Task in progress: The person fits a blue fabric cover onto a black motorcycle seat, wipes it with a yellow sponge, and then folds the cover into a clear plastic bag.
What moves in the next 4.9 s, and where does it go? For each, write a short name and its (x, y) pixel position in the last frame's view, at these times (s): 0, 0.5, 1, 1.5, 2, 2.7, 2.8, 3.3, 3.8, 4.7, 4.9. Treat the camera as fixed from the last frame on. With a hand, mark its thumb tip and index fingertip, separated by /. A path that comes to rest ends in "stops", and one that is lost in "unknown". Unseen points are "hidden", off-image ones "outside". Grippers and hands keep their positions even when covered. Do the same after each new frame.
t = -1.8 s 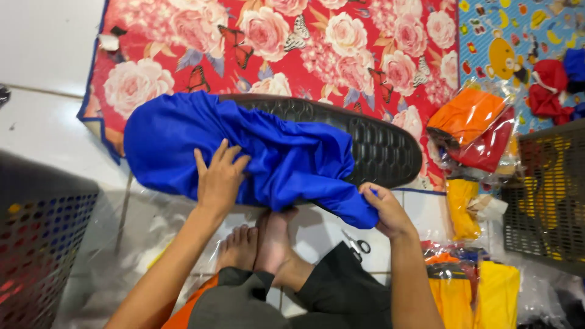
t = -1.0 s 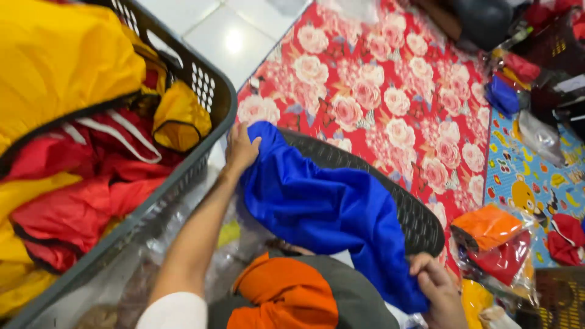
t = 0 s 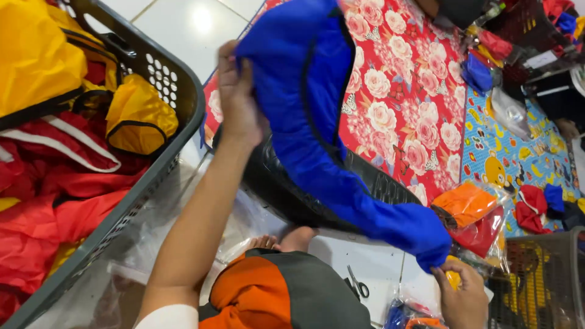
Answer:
blue fabric seat cover: (320, 155) (338, 187) (359, 188) (358, 208) (384, 211) (354, 227) (356, 230) (352, 217) (353, 214) (358, 228) (361, 217)
left hand: (251, 60)/(243, 47) (272, 166)/(269, 142) (298, 100)/(301, 93) (321, 95)/(327, 85) (314, 53)/(307, 55) (303, 68)/(316, 75) (294, 85)/(306, 88) (274, 70)/(275, 65) (262, 59)/(281, 46) (274, 97)/(283, 88) (286, 82)/(291, 77)
right hand: (433, 272)/(441, 272) (389, 280)/(389, 277) (400, 287)/(402, 284) (403, 308)/(407, 300) (449, 316)/(454, 311) outside/(427, 324) outside/(436, 325) outside/(438, 323) outside outside (479, 306)/(484, 300)

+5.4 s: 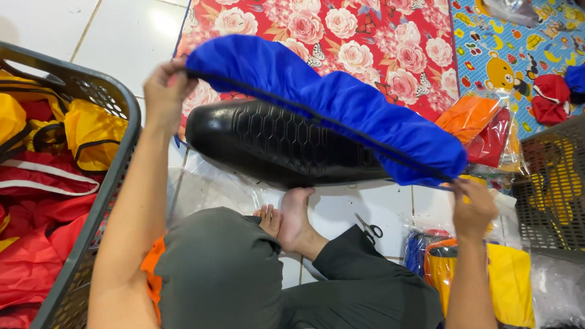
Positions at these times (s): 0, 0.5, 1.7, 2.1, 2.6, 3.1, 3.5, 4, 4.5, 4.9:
blue fabric seat cover: (329, 105) (311, 125) (323, 102) (309, 113) (309, 116) (319, 119) (316, 124) (306, 126) (301, 122) (297, 122)
left hand: (185, 72)/(185, 65) (200, 123)/(200, 115) (207, 81)/(208, 73) (201, 130)/(200, 122) (204, 131)/(205, 125) (282, 125)/(283, 117) (378, 166)/(380, 168) (369, 161)/(370, 163) (367, 162)/(371, 160) (369, 167)/(372, 165)
right hand: (451, 186)/(455, 183) (420, 191)/(424, 189) (468, 141)/(475, 139) (417, 169)/(425, 174) (416, 175)/(419, 178) (391, 223)/(393, 220) (387, 192)/(391, 187) (403, 184)/(394, 177) (401, 193)/(389, 183) (418, 185)/(400, 169)

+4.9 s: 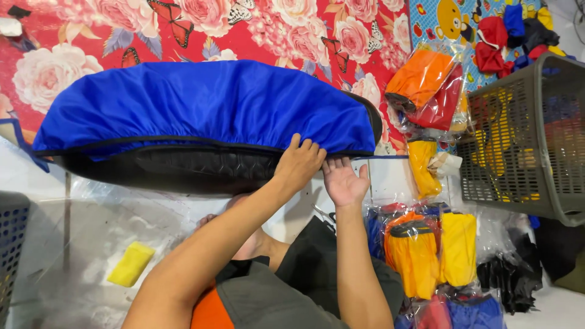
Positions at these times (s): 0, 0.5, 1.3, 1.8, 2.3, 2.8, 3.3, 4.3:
yellow sponge: (131, 264) (131, 264) (131, 264) (131, 264) (131, 264) (131, 264) (124, 265) (326, 204)
left hand: (313, 156)/(317, 153) (307, 159)/(321, 146) (300, 167)/(324, 152) (288, 205)/(300, 198) (255, 229)/(261, 228) (150, 306)/(157, 296) (125, 284)/(108, 265) (313, 215)/(318, 192)
right hand: (366, 165)/(347, 149) (382, 156)/(387, 154) (355, 174)/(368, 158) (337, 237)/(336, 230) (323, 242)/(322, 239) (311, 227)/(311, 222) (324, 242)/(321, 236) (315, 220)/(322, 201)

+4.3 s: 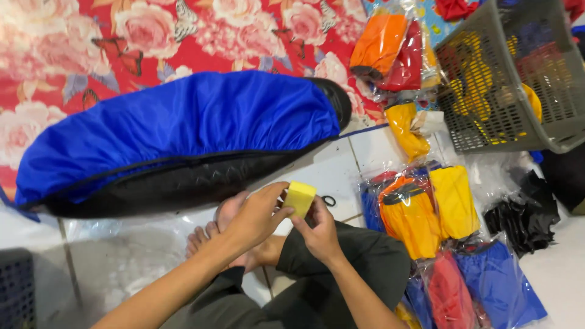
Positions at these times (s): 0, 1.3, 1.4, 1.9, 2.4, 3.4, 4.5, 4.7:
blue fabric seat cover: (183, 123) (183, 123) (183, 123) (145, 132) (138, 136) (143, 138) (146, 145) (145, 146)
yellow sponge: (298, 199) (349, 95) (308, 126) (306, 104) (307, 101) (321, 72) (247, 93) (271, 70)
left hand: (287, 212)/(287, 188) (284, 176)/(298, 162) (276, 173)/(288, 159) (264, 179)/(272, 154) (239, 163)/(242, 154) (230, 168)/(236, 156) (224, 185)/(224, 164) (224, 185)/(225, 165)
right hand: (289, 216)/(295, 196) (342, 98)/(348, 95) (307, 130)/(310, 117) (298, 110)/(307, 96) (301, 105)/(310, 93) (313, 74)/(320, 64) (246, 94)/(250, 87) (261, 72)/(268, 61)

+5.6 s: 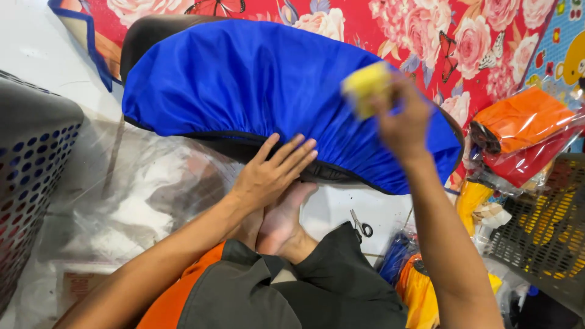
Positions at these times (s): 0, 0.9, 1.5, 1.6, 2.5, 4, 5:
blue fabric seat cover: (288, 91) (295, 92) (289, 92) (290, 93) (304, 95) (299, 94) (284, 89)
yellow sponge: (367, 90) (335, 58) (333, 11) (322, 22) (240, 96) (214, 93) (365, 139)
left hand: (298, 175)/(316, 150) (277, 162)/(292, 140) (252, 154)/(262, 135) (246, 152)/(256, 135) (164, 144)/(140, 133) (135, 124)/(137, 113) (173, 121)/(110, 111)
right hand: (372, 99)/(382, 84) (341, 62)/(350, 50) (327, 12)/outside (313, 28)/(323, 10) (230, 100)/(232, 75) (208, 84)/(211, 67) (368, 142)/(384, 129)

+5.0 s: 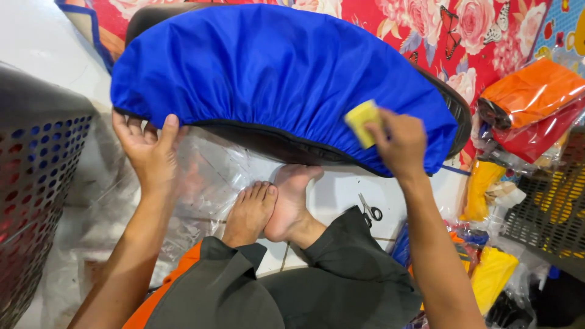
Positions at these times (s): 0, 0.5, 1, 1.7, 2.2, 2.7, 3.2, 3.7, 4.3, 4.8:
blue fabric seat cover: (279, 75) (280, 79) (281, 79) (277, 77) (276, 81) (284, 83) (278, 83) (318, 95) (321, 92) (327, 98)
yellow sponge: (365, 123) (374, 124) (437, 114) (481, 131) (479, 179) (384, 205) stops
left hand: (173, 110)/(113, 102) (264, 139)/(274, 133) (280, 131)/(276, 133) (346, 159)/(349, 153) (354, 161)/(357, 161) (416, 146)/(433, 139) (421, 136)/(429, 114) (331, 180)/(347, 171) (125, 98)/(94, 75) (148, 97)/(141, 90)
right hand: (365, 123)/(380, 110) (388, 128)/(394, 115) (434, 122)/(449, 114) (480, 133)/(495, 131) (475, 179)/(487, 178) (414, 186)/(431, 179) (419, 188)/(423, 184) (444, 188)/(430, 177) (429, 173)/(425, 175) (447, 173)/(438, 179)

